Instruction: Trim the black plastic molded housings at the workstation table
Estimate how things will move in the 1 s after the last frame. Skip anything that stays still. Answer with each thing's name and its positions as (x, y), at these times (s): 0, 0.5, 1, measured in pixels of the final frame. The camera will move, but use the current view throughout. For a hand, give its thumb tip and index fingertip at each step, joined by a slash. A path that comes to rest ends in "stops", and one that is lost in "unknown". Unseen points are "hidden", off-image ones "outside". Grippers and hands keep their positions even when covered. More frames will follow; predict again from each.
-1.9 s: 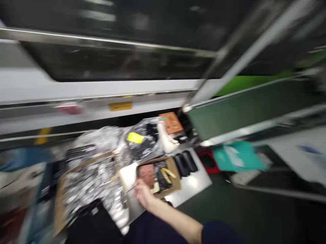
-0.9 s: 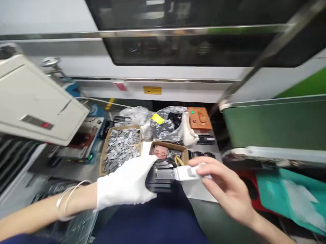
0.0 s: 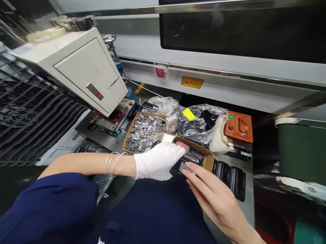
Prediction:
black plastic molded housing: (182, 167) (165, 145) (163, 140)
flat silver metal piece: (187, 169) (175, 154) (172, 149)
left hand: (173, 168)/(183, 156) (167, 149)/(172, 135) (160, 142)/(170, 133)
right hand: (193, 181)/(182, 171) (178, 155)/(175, 155) (173, 151)/(172, 153)

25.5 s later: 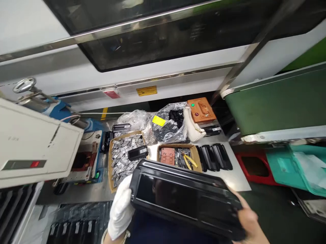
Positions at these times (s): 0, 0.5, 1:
black plastic molded housing: (186, 199) (230, 175) (228, 162)
left hand: (120, 187)/(127, 178) (164, 180)/(168, 165) (186, 165)/(184, 164)
right hand: (231, 203)/(190, 184) (243, 190)/(235, 189) (252, 177)/(239, 170)

